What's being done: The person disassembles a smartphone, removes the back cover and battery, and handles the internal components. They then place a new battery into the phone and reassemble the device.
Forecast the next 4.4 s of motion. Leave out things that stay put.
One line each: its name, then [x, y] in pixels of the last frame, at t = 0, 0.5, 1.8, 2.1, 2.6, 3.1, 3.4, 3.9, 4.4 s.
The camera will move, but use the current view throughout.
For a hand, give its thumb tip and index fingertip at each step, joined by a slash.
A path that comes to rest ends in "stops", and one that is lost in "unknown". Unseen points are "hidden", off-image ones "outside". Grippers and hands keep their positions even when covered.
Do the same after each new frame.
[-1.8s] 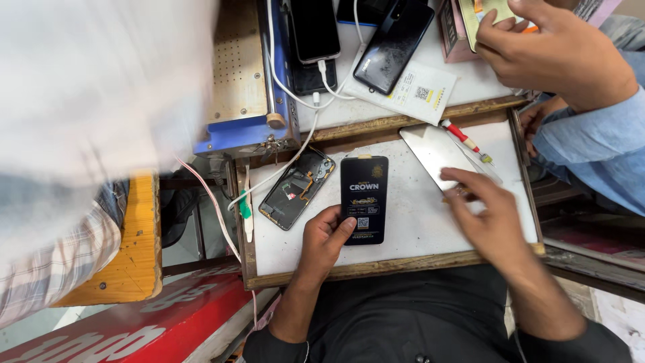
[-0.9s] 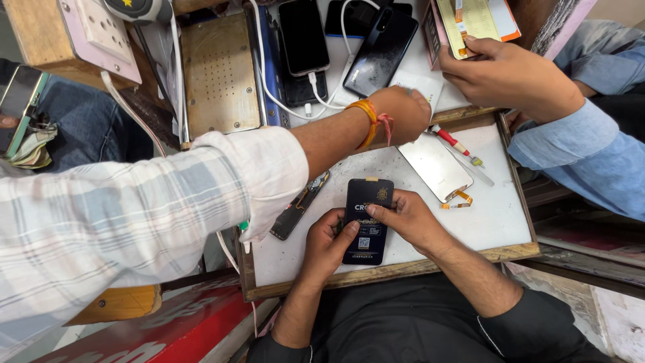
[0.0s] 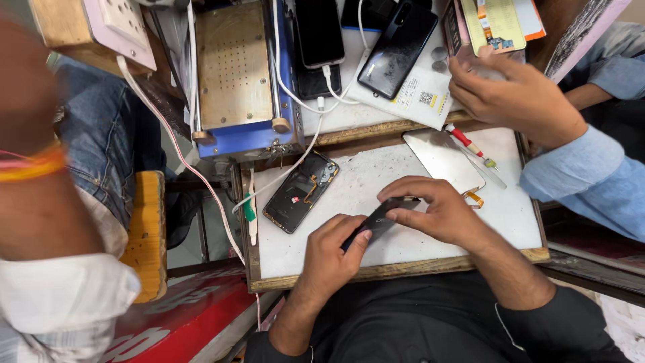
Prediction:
smartphone with black CROWN screen film: [379, 221] [380, 222] [374, 204] [385, 203] [384, 207] [388, 199] [390, 195] [364, 201] [372, 210]
left hand: [366, 234]/[363, 221] [360, 238]/[361, 224] [365, 233]/[364, 221] [382, 244]/[369, 218] [375, 230]/[364, 214] [385, 233]/[383, 217] [376, 227]/[378, 211] [352, 216]/[356, 207] [358, 226]/[359, 221]
right hand: [393, 218]/[385, 198] [391, 229]/[386, 215] [386, 220]/[373, 216] [387, 218]/[376, 215] [388, 228]/[377, 221] [392, 213]/[383, 209] [399, 218]/[387, 199] [385, 223]/[385, 205] [381, 223]/[375, 211]

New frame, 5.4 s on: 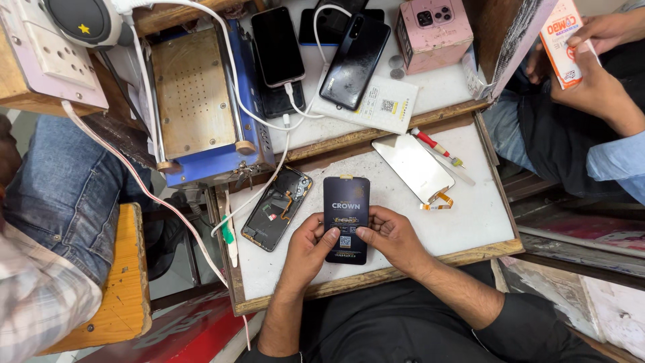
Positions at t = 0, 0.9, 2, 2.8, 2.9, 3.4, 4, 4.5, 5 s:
smartphone with black CROWN screen film: [346, 220] [346, 220] [350, 216] [357, 227] [357, 227] [357, 236] [341, 214] [357, 205] [362, 209]
left hand: [337, 230]/[340, 216] [335, 230]/[340, 223] [327, 226]/[321, 209] [346, 236]/[345, 223] [344, 235]/[345, 223] [342, 239]/[341, 229] [331, 217]/[328, 209] [363, 226]/[361, 213] [370, 240]/[352, 207]
right hand: [359, 232]/[352, 217] [358, 232]/[351, 219] [361, 218]/[350, 211] [368, 215]/[364, 200] [368, 213]/[362, 200] [356, 211]/[351, 192] outside [377, 217]/[363, 208] [379, 220]/[364, 209]

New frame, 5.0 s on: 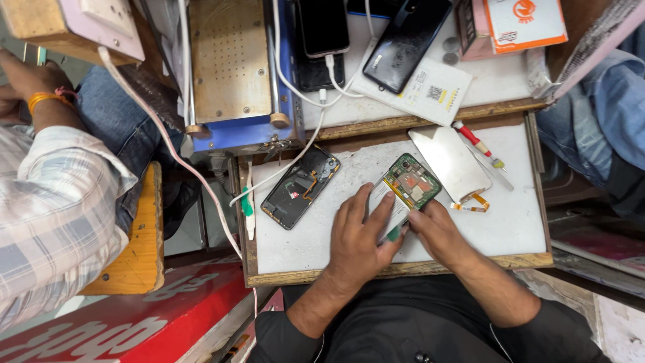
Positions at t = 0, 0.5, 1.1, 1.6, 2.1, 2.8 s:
smartphone with black CROWN screen film: [395, 197] [374, 202] [393, 181] [383, 189] [369, 194] [372, 191]
orange and white box: [524, 18] [524, 18] [524, 18] [524, 18] outside [399, 230]
small green pry pick: [394, 233] [343, 207] [362, 182] hidden hidden hidden
left hand: [401, 230]/[389, 194] [342, 204]/[387, 197] [363, 218]/[365, 206] [363, 217]/[364, 201] [351, 216]/[354, 205] [374, 242]/[358, 198]
right hand: [411, 211]/[394, 197] [391, 209]/[382, 206] [407, 187]/[395, 186] [397, 196]/[386, 192] [519, 67]/[524, 19] [436, 214]/[425, 202]

